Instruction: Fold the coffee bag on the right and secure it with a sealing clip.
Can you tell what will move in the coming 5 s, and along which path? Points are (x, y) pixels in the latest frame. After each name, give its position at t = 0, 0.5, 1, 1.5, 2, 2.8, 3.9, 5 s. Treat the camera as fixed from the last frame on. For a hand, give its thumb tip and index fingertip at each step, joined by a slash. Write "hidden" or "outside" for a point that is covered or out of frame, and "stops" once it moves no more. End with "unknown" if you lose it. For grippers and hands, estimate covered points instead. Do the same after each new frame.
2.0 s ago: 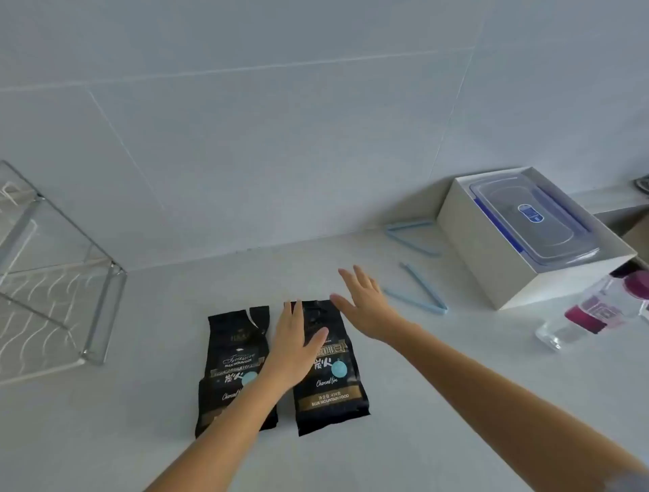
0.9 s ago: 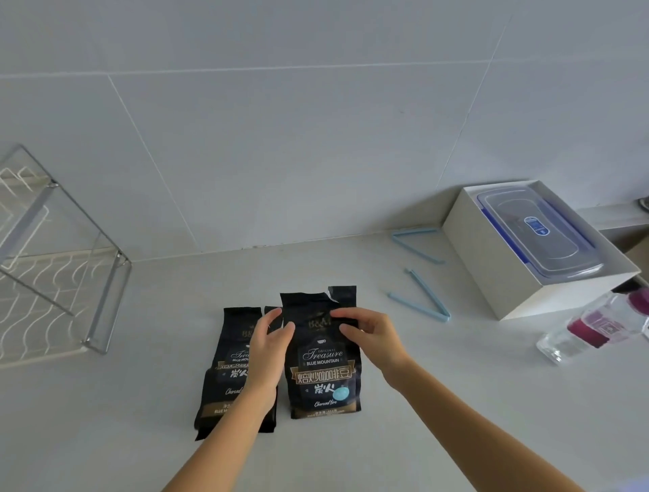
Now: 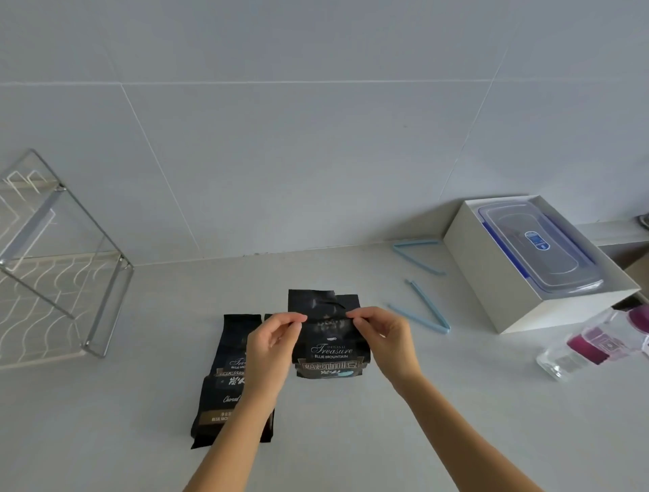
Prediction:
black coffee bag: (328, 339) (324, 343) (328, 344) (327, 365) (330, 372) (330, 380) (331, 383) (336, 384)
light blue sealing clip: (425, 310) (425, 310) (425, 310) (425, 310) (425, 310) (425, 310) (425, 310) (393, 324)
left hand: (298, 325)/(306, 319) (322, 357)/(308, 334) (325, 354)/(320, 342) (317, 358)/(316, 352) (327, 356)/(317, 347) (323, 359)/(306, 330) (329, 356)/(323, 352) (331, 357)/(328, 353)
right hand: (357, 321)/(347, 320) (337, 355)/(343, 331) (336, 352)/(336, 339) (332, 353)/(333, 349) (330, 357)/(329, 350) (341, 356)/(338, 346) (334, 344)/(333, 345) (409, 344)/(409, 339)

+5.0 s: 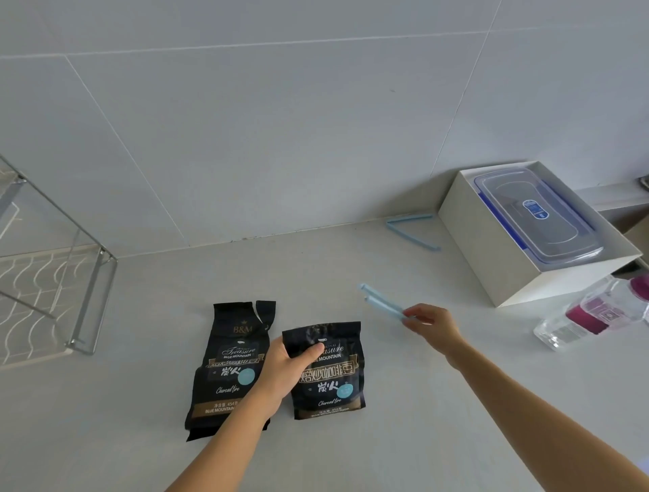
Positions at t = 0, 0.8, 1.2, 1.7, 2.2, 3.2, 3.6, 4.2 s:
black coffee bag: (328, 370) (327, 381) (328, 382) (327, 391) (320, 404) (316, 401) (313, 401) (313, 392)
light blue sealing clip: (386, 303) (333, 335) (326, 344) (300, 359) (312, 353) (320, 357) (323, 364) hidden
left hand: (323, 342)/(320, 338) (321, 354)/(315, 337) (317, 353)/(304, 340) (320, 359)/(316, 357) (298, 372)/(306, 368) (277, 353)/(284, 386) (286, 354)/(279, 365) (297, 353)/(307, 343)
right hand: (404, 323)/(404, 318) (360, 339)/(359, 323) (349, 346)/(341, 327) (310, 351)/(304, 344) (278, 354)/(272, 348) (280, 355)/(281, 351) (289, 352)/(294, 357) (289, 361)/(295, 359)

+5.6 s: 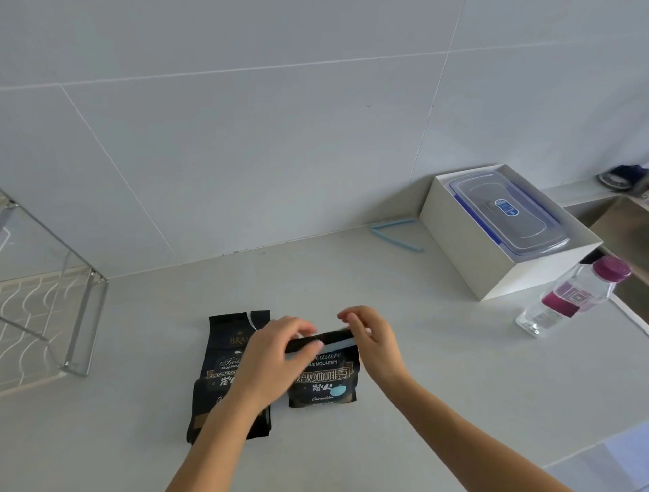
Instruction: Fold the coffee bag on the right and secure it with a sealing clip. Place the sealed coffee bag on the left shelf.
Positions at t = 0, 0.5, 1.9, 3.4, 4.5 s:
black coffee bag: (323, 373) (344, 380) (351, 384) (323, 381) (307, 322)
light blue sealing clip: (331, 346) (332, 359) (311, 378) (325, 365) (299, 284)
left hand: (320, 343)/(319, 335) (354, 358)/(349, 346) (359, 360)/(354, 364) (315, 360)/(313, 349) (286, 338)/(268, 305)
right hand: (349, 317)/(336, 320) (360, 327)/(337, 334) (361, 342)/(348, 343) (361, 329)/(340, 350) (330, 308)/(333, 311)

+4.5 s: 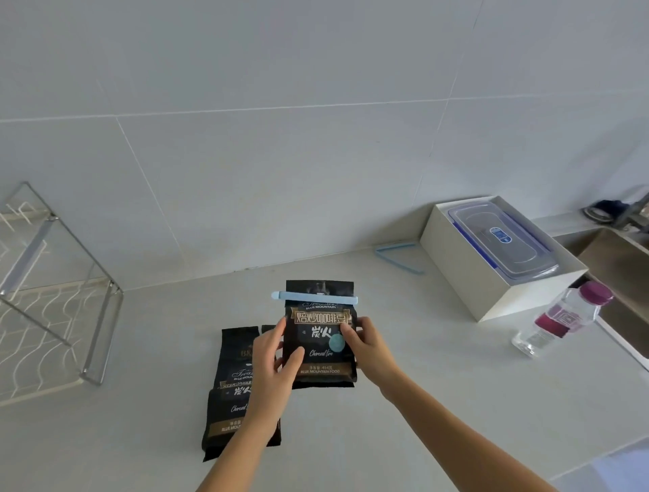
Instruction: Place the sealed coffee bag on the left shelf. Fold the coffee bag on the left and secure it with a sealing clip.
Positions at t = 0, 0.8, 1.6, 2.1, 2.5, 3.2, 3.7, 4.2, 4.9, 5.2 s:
black coffee bag: (320, 334) (152, 304) outside outside outside outside stops
black coffee bag: (234, 387) (234, 387) (234, 387) (234, 387) (234, 387) (234, 387) (234, 387) (245, 390) (286, 358) (311, 369)
light blue sealing clip: (315, 298) (122, 263) outside outside outside outside outside outside hidden hidden
left hand: (302, 348)/(286, 316) (71, 342)/(35, 305) outside outside outside outside (180, 349)/(154, 309) (241, 386)/(225, 379) (261, 352)/(269, 359) (285, 360)/(296, 365)
right hand: (342, 322)/(343, 325) (111, 301)/(144, 291) outside outside outside outside (204, 330)/(220, 293) (265, 369)/(283, 366) (300, 337)/(300, 357) (326, 347)/(332, 365)

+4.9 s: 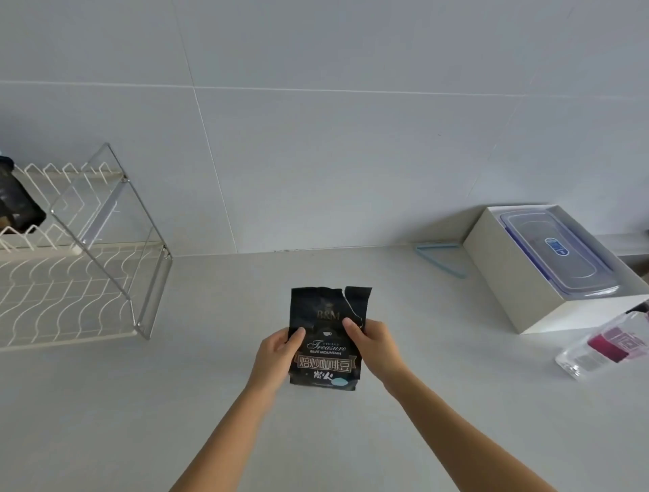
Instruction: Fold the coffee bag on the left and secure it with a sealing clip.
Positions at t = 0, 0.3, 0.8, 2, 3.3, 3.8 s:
black coffee bag: (328, 339) (349, 354) (365, 338) (363, 338) (359, 353) (359, 354)
left hand: (306, 330)/(312, 337) (327, 340)/(337, 347) (347, 331)/(357, 341) (351, 348)/(347, 331) (349, 343)/(344, 332) (351, 348)/(341, 329)
right hand: (343, 321)/(341, 340) (366, 334)/(371, 353) (385, 320)/(401, 334) (381, 344)/(382, 326) (379, 346)/(374, 334) (380, 334)/(375, 332)

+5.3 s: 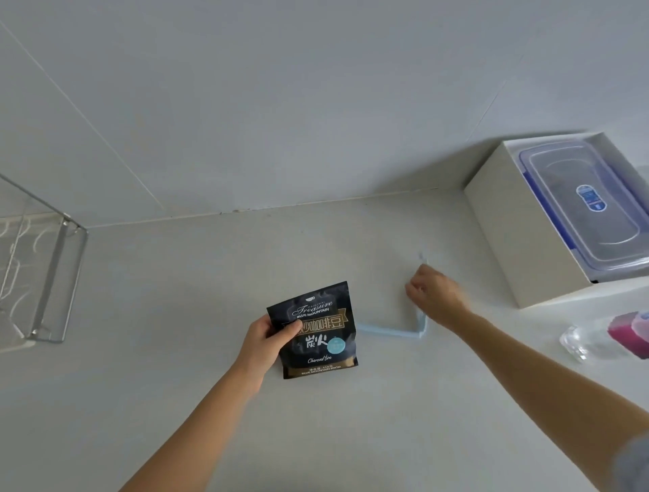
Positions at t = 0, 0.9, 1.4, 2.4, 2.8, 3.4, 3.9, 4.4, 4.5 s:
black coffee bag: (315, 331) (328, 406) (328, 409) (329, 417) (328, 420) (325, 433) (315, 446) (309, 453) (308, 450)
light blue sealing clip: (411, 323) (393, 356) (382, 341) (322, 451) (317, 433) (298, 457) (295, 447) (299, 448) (300, 446)
left hand: (299, 321)/(301, 314) (311, 401)/(309, 391) (311, 399)/(311, 391) (311, 409)/(313, 398) (312, 411)/(312, 391) (313, 409)/(313, 392) (303, 404)/(308, 409) (300, 407)/(306, 419) (297, 411)/(298, 424)
right hand: (410, 286)/(418, 299) (400, 372)/(403, 369) (423, 362)/(419, 359) (361, 404)/(371, 386) (345, 404)/(336, 375) (313, 433)/(317, 392) (275, 436)/(286, 400) (266, 437)/(272, 400) (266, 429)/(272, 402)

